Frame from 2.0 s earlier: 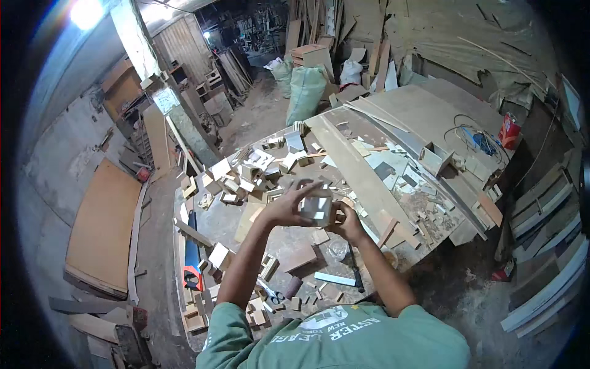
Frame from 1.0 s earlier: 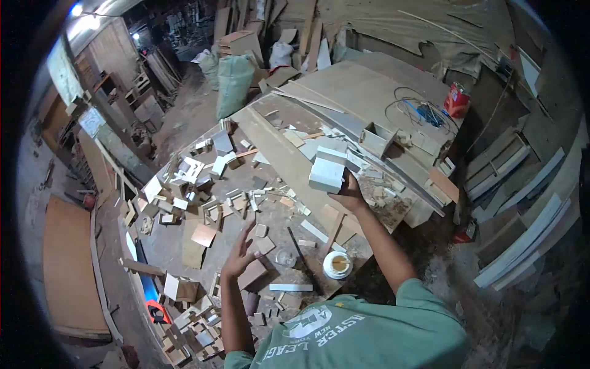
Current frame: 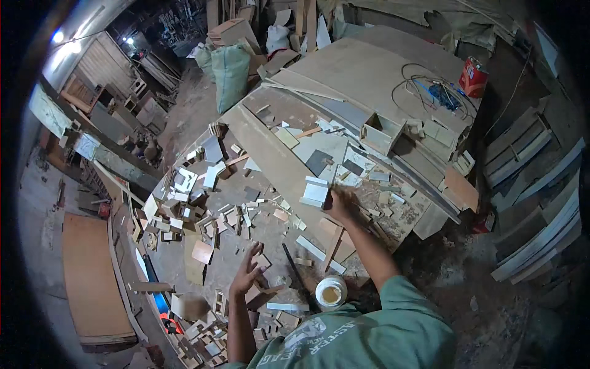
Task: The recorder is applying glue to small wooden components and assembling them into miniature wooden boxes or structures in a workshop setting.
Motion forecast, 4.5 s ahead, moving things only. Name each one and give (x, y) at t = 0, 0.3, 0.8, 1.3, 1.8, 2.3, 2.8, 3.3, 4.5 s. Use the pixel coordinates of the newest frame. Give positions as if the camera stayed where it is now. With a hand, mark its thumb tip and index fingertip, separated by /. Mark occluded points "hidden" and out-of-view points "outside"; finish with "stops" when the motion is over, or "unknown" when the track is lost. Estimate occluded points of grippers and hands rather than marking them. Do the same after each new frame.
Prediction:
clear plastic cup: (281, 280) (281, 280) (281, 280) (281, 280) (281, 280) (281, 280) (281, 280) (281, 280) (269, 313)
left hand: (266, 268)/(261, 244) (268, 268)/(260, 242) (256, 270)/(247, 253) (244, 287)/(241, 291) (256, 325)/(257, 320) outside (292, 361)/(262, 354) (286, 304)/(260, 291) (294, 314)/(259, 301)
right hand: (324, 208)/(332, 190) (323, 212)/(335, 188) (336, 208)/(343, 189) (362, 219)/(359, 211) (364, 313)/(355, 301) outside (292, 366)/(299, 359) (307, 327)/(308, 321) (289, 334)/(276, 330)

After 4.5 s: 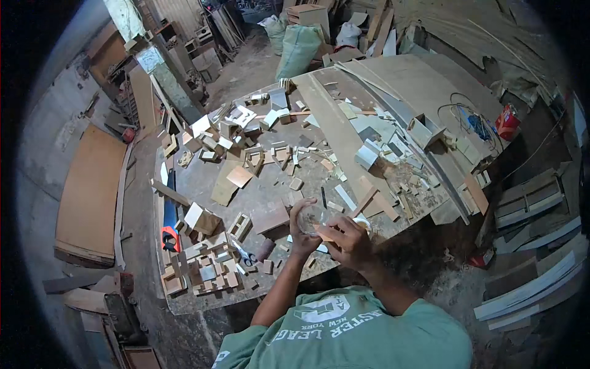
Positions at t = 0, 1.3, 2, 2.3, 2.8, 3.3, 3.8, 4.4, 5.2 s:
clear plastic cup: (312, 219) (325, 222) (327, 225) (330, 227) (329, 228) (329, 227) (324, 227) (323, 228) (329, 225)
thin wooden glue stick: hidden (342, 213) (351, 228) (341, 220) (334, 220) hidden hidden hidden (340, 223)
left hand: (332, 228)/(308, 203) (344, 234)/(322, 206) (343, 237)/(319, 207) (343, 237)/(324, 210) (340, 244)/(328, 209) (340, 245)/(330, 208) (336, 243)/(326, 208) (335, 245)/(329, 213) (339, 241)/(330, 209)
right hand: (327, 240)/(320, 227) (344, 229)/(343, 221) (353, 233)/(354, 225) (345, 240)/(345, 231) (339, 236)/(338, 231) (340, 235)/(340, 230) (336, 236)/(340, 231) (333, 239)/(339, 235) (341, 235)/(343, 231)

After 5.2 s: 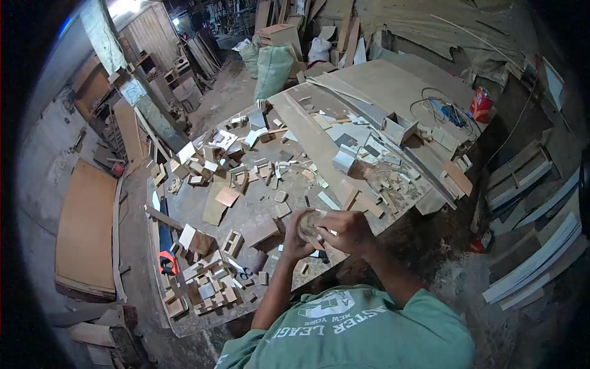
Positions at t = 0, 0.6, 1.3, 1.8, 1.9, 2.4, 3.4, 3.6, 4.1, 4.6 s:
clear plastic cup: (312, 225) (307, 229) (302, 230) (298, 233) (298, 234) (294, 235) (293, 236) (293, 236) (291, 236) (294, 228)
left hand: (324, 240)/(310, 210) (321, 242)/(307, 212) (315, 244)/(299, 211) (309, 246)/(298, 214) (309, 248)/(298, 215) (303, 254)/(299, 217) (300, 257)/(299, 219) (300, 257)/(300, 219) (297, 258)/(301, 220) (306, 241)/(298, 215)
right hand: (322, 231)/(323, 226) (313, 234)/(314, 230) (311, 233)/(309, 230) (310, 236)/(307, 231) (311, 237)/(307, 231) (310, 240)/(307, 236) (305, 241)/(306, 238) (308, 243)/(308, 239) (305, 242)/(306, 239) (318, 230)/(312, 222)

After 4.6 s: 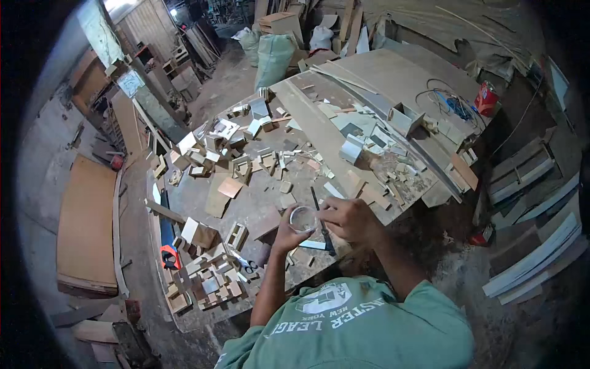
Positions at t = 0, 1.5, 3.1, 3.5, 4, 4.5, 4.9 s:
thin wooden glue stick: (318, 213) (355, 233) (352, 236) (356, 236) (371, 222) (367, 216) (362, 215)
left hand: (315, 234)/(306, 207) (356, 246)/(345, 219) (353, 250)/(342, 225) (354, 249)/(344, 224) (355, 244)/(347, 216) (355, 239)/(346, 214) (327, 242)/(321, 231)
right hand: (328, 223)/(323, 216) (357, 240)/(355, 236) (354, 243)/(354, 240) (360, 241)/(360, 238) (383, 224)/(384, 220) (383, 213)/(384, 210) (364, 215)/(366, 209)

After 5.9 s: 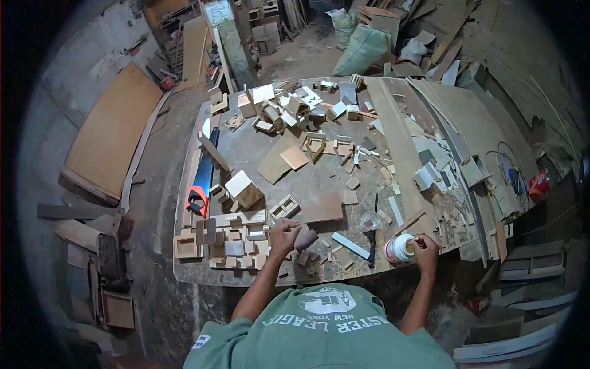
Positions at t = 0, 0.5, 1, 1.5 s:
thin wooden glue stick: (415, 241) (417, 243) (419, 254) (417, 252)
left hand: (299, 228)/(297, 226) (294, 187)/(292, 190) (271, 145)/(267, 144) (297, 141)/(296, 135)
right hand: (414, 243)/(418, 238) (418, 245)/(422, 242) (419, 256)/(422, 252) (418, 255)/(422, 250)

